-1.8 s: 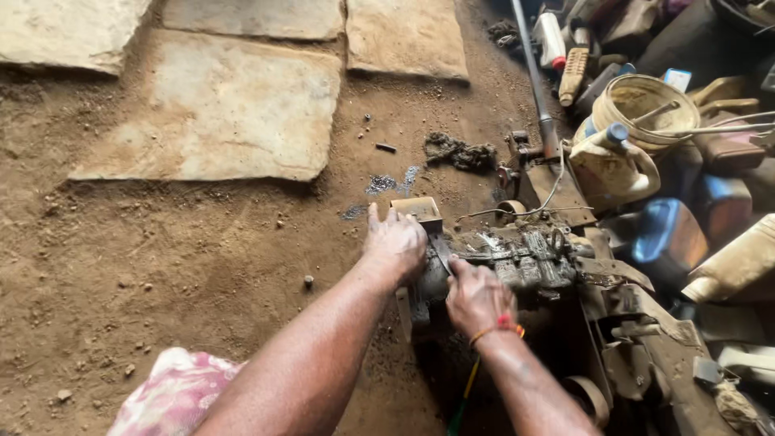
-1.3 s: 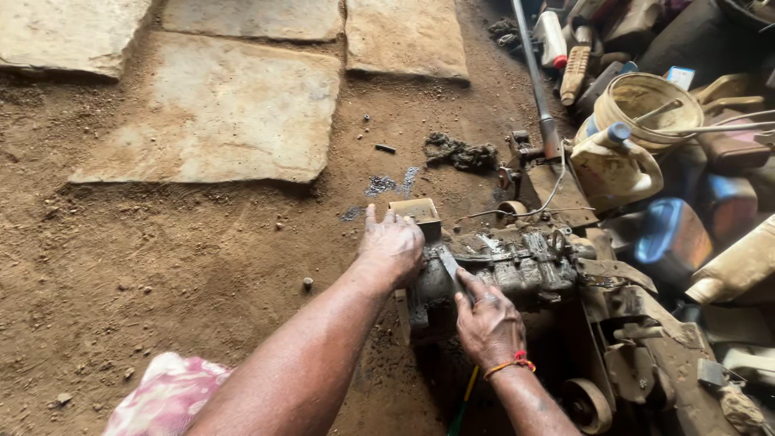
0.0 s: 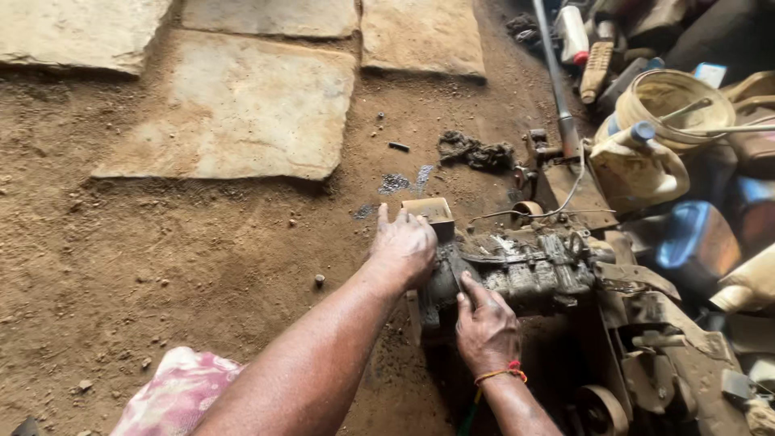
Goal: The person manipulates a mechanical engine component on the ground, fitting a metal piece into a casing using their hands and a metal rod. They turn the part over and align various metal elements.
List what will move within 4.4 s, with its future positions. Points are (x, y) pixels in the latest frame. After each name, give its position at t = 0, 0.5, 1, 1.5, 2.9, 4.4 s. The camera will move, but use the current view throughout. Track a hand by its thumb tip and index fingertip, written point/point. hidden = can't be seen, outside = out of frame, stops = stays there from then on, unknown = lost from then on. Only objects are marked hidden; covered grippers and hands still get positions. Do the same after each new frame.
flat steel hacksaw blade: (487, 333) (483, 319) (521, 332) (529, 296) (548, 269) (551, 247)
right hand: (462, 297)/(463, 275) (457, 276)/(461, 257) (482, 277)/(489, 256) (468, 260)/(463, 255) (485, 248)/(472, 244) (476, 245)/(460, 240)

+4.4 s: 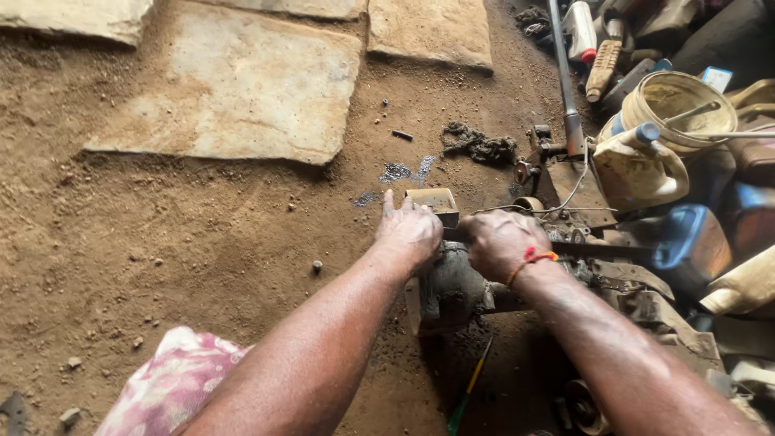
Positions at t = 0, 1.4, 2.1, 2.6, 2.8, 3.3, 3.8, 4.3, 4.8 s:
flat steel hacksaw blade: (557, 247) (536, 291) (533, 287) (538, 286) (567, 287) (537, 292) (549, 289) (552, 325) (491, 298)
right hand: (482, 241)/(466, 235) (475, 244)/(464, 240) (466, 240)/(459, 245) (470, 239)/(465, 235) (496, 236)/(491, 237) (472, 253)/(469, 255) (484, 234)/(482, 229) (510, 259)/(515, 248) (468, 238)/(470, 216)

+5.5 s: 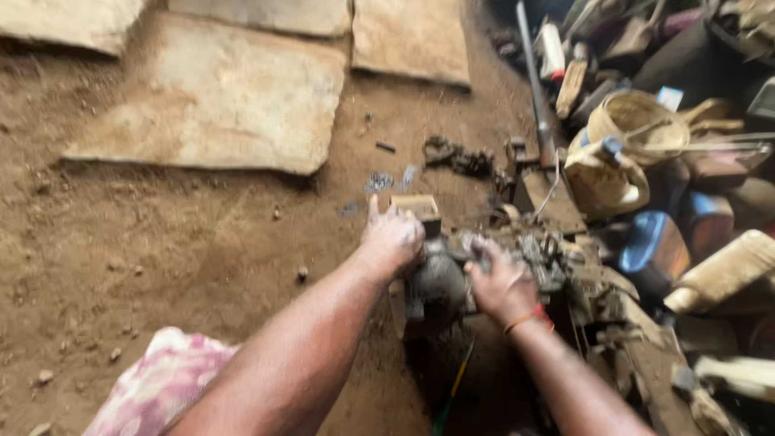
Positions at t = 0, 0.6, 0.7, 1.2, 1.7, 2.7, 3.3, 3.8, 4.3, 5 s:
flat steel hacksaw blade: (511, 325) (464, 294) (466, 300) (480, 310) (486, 309) (486, 353) (494, 363) (486, 351) (525, 322) (544, 321)
left hand: (409, 233)/(404, 225) (414, 231)/(410, 218) (415, 233)/(412, 217) (409, 228)/(406, 216) (410, 229)/(406, 222) (409, 236)/(406, 220) (406, 240)/(402, 237) (405, 233)/(403, 221) (404, 235)/(376, 193) (383, 251)/(372, 271)
right hand: (465, 263)/(471, 244) (437, 229)/(444, 222) (439, 232)/(446, 225) (466, 245)/(466, 224) (461, 234)/(456, 217) (456, 272)/(453, 256) (462, 290)/(466, 265) (468, 292)/(473, 261) (474, 287)/(474, 279) (477, 288)/(474, 287)

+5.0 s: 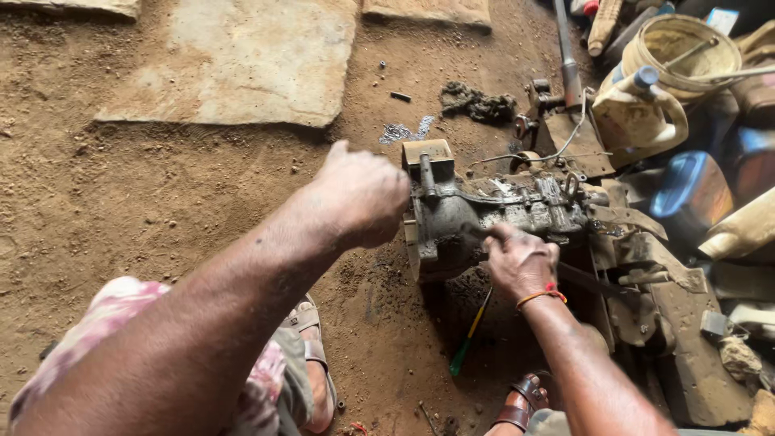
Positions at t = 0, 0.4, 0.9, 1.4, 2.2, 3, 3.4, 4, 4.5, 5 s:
flat steel hacksaw blade: (559, 269) (573, 239) (546, 237) (580, 227) (565, 230) (579, 223) (540, 237) (545, 235) (568, 224) (538, 235)
left hand: (381, 200)/(372, 220) (351, 213)/(351, 227) (378, 209)/(371, 222) (375, 211)/(375, 217) (376, 205)/(376, 216) stops
right hand: (489, 240)/(487, 240) (486, 229)/(493, 224) (460, 236)/(467, 235) (485, 227)/(492, 228) (473, 234)/(475, 234) (479, 216)/(475, 212) (458, 238)/(466, 251) (464, 230)/(482, 231) (474, 218)/(478, 221) (444, 244)/(454, 244)

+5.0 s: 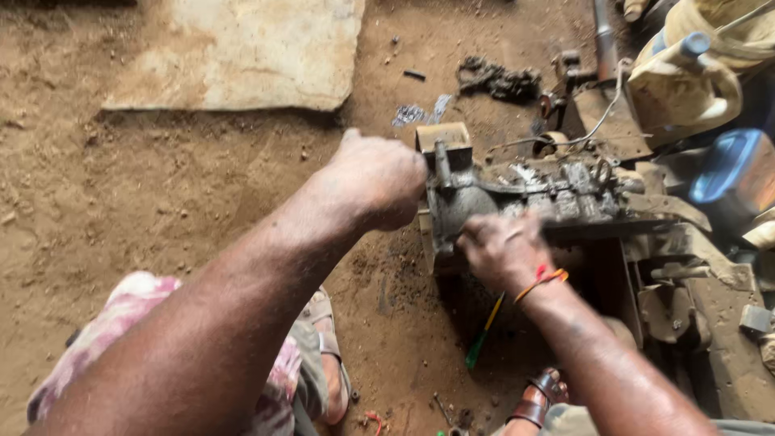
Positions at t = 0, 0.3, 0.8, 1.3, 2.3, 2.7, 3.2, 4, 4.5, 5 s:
flat steel hacksaw blade: (567, 231) (581, 227) (583, 233) (511, 327) (497, 330) (489, 316) (494, 302) (496, 282) (507, 290) (501, 280)
left hand: (391, 197)/(397, 207) (398, 203)/(398, 209) (407, 197)/(409, 201) (415, 187)/(419, 192) (429, 207)/(421, 190) (423, 173)/(419, 175) (415, 178)/(411, 172) (423, 181)/(413, 169) stops
right hand: (463, 239)/(473, 239) (483, 235)/(489, 234) (484, 228)/(496, 232) (467, 277)/(465, 239) (448, 271)/(449, 255) (447, 258)/(448, 238) (455, 244)/(456, 219) (438, 226)/(434, 209) (471, 233)/(469, 212) (467, 217)/(452, 194)

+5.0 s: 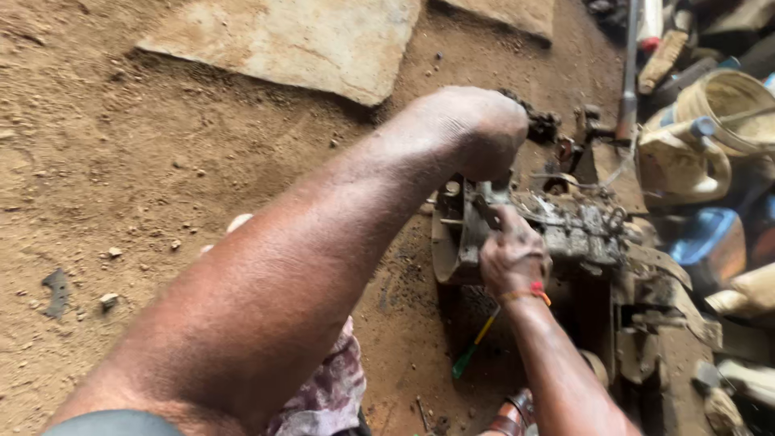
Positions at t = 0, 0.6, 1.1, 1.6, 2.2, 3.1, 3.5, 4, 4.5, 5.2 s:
flat steel hacksaw blade: (523, 297) (567, 319) (546, 292) (551, 305) (590, 292) (573, 278) (581, 282) (568, 283) (483, 311) (475, 310)
left hand: (495, 189)/(482, 176) (492, 185)/(480, 179) (467, 172)/(467, 179) (473, 178)/(472, 183) (479, 199)/(489, 178) (459, 213)/(465, 205) (461, 214)/(465, 206) (462, 215)/(464, 209) (461, 216)/(464, 206) (463, 223)/(465, 204)
right hand: (500, 232)/(491, 208) (495, 282)/(481, 263) (492, 234)/(488, 224) (492, 262)/(479, 251) (519, 241)/(515, 228) (530, 237)/(525, 225) (538, 229)/(539, 221) (530, 223)/(538, 207) (502, 232)/(501, 229) (492, 233)/(496, 226)

